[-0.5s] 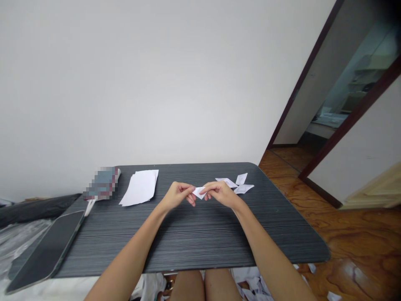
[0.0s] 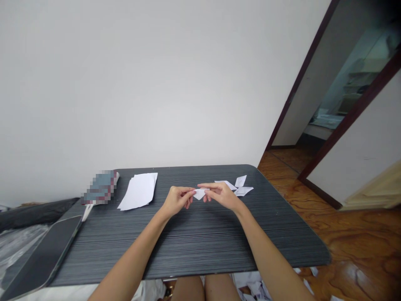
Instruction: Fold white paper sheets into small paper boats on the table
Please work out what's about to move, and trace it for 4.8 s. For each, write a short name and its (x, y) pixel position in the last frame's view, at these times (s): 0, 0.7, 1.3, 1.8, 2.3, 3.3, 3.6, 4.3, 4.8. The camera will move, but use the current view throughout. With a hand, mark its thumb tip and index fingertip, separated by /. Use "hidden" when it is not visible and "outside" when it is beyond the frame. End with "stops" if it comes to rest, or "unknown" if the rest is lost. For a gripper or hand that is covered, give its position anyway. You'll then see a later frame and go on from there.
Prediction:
left hand: (196, 192)/(197, 198) (197, 194)/(199, 198) (200, 198)/(198, 193) (196, 192)/(196, 189) (198, 193)/(197, 184) (204, 197)/(205, 199) (199, 190)/(203, 198) (197, 194)/(200, 192) (195, 196)/(199, 193)

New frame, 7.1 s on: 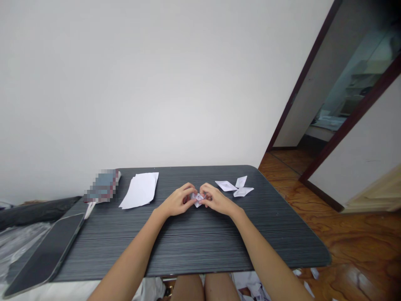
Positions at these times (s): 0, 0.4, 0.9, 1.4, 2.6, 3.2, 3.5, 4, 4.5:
folded white paper boat: (197, 199) (197, 201) (195, 204) (197, 204) (199, 190) stops
left hand: (196, 200)/(199, 198) (195, 202)/(199, 200) (195, 205)/(198, 201) (197, 204)/(197, 205) (197, 196)/(199, 194) (196, 195)/(194, 193) (197, 196)/(196, 191) (198, 194)/(199, 188) (199, 197)/(200, 187)
right hand: (200, 202)/(203, 200) (201, 202)/(200, 204) (201, 203)/(196, 205) (200, 205)/(200, 205) (203, 194)/(206, 196) (203, 192)/(207, 194) (203, 193)/(207, 196) (202, 193)/(204, 195) (201, 197)/(195, 193)

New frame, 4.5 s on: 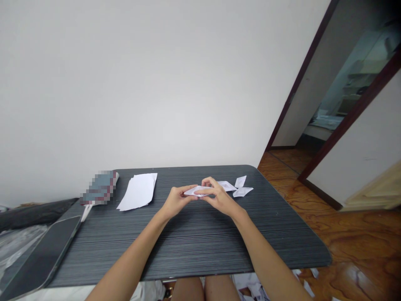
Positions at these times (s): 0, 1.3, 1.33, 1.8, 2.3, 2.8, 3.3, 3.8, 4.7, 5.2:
folded white paper boat: (197, 191) (197, 187) (197, 187) (195, 192) (196, 191) (196, 190) (197, 186) (199, 190) (241, 206) (241, 206)
left hand: (198, 198)/(199, 187) (195, 189)/(198, 191) (195, 189)/(198, 191) (197, 191)/(199, 199) (197, 193)/(201, 195) (191, 189)/(194, 194) (186, 183)/(188, 190) (190, 190)/(195, 190) (152, 206)/(156, 193) (150, 205)/(154, 198)
right hand: (201, 197)/(194, 194) (202, 190)/(205, 194) (202, 190)/(205, 193) (199, 193)/(205, 193) (200, 190)/(200, 192) (205, 184)/(202, 192) (207, 183)/(202, 189) (204, 193)/(197, 184) (235, 187)/(233, 188) (193, 204)/(192, 208)

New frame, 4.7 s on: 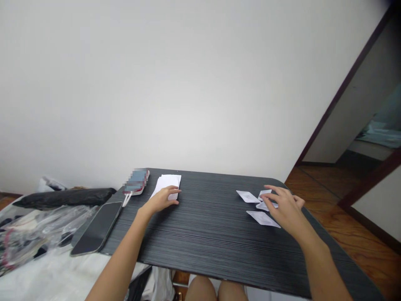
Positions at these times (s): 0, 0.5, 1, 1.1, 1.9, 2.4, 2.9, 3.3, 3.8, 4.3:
white paper sheet: (167, 186) (167, 186) (168, 186) (182, 177) (220, 190) (221, 201) (224, 200) (224, 200) (223, 201) (220, 198)
left hand: (179, 203)/(182, 192) (177, 202)/(179, 196) (173, 191)/(179, 188) (181, 183)/(190, 179) (218, 188)/(220, 189) (215, 190)/(217, 193) (219, 189)/(219, 183) (220, 187)/(220, 184) (219, 187)/(219, 184) (214, 184)/(214, 177)
right hand: (262, 198)/(259, 199) (217, 207)/(215, 211) (216, 203)/(212, 206) (216, 200)/(210, 199) (224, 190)/(220, 183) (224, 193)/(226, 188) (229, 186)/(229, 188) (230, 187)/(230, 188) (229, 188)/(229, 185) (226, 193)/(225, 196)

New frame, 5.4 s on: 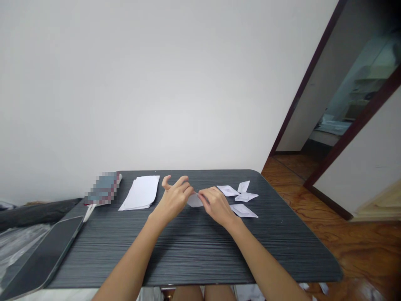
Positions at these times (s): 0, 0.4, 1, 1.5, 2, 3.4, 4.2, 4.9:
white paper sheet: (195, 200) (199, 193) (201, 194) (205, 194) (206, 194) (195, 202) (194, 202) (194, 206)
left hand: (190, 191)/(193, 194) (184, 184)/(186, 188) (194, 188)/(195, 196) (194, 187)/(199, 188) (199, 189)/(201, 197) (195, 194)/(195, 195) (195, 193)/(192, 195) (196, 194)/(196, 196)
right hand: (201, 195)/(197, 197) (217, 181)/(214, 184) (203, 191)/(199, 189) (208, 191)/(203, 187) (211, 192)/(203, 188) (203, 195)/(202, 196) (201, 196)/(200, 196) (202, 198)/(198, 202)

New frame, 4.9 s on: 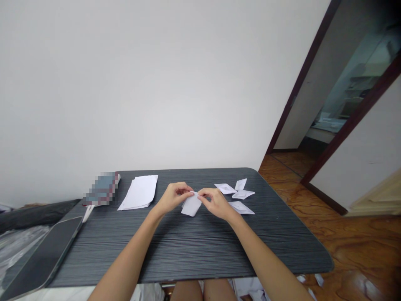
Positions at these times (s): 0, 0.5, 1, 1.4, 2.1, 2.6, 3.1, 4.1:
white paper sheet: (192, 204) (191, 206) (194, 205) (196, 200) (196, 203) (191, 199) (196, 193) (202, 188)
left hand: (193, 193)/(194, 194) (193, 194)/(192, 197) (195, 195)/(193, 199) (192, 190)/(191, 196) (192, 190)/(192, 197) (189, 185)/(186, 197) (188, 183)/(196, 179) (194, 191)/(198, 188)
right hand: (199, 197)/(196, 200) (200, 198)/(197, 202) (201, 199)/(199, 202) (200, 191)/(196, 186) (196, 194)/(194, 200) (198, 194)/(196, 201) (204, 186)/(207, 196) (202, 191)/(201, 190)

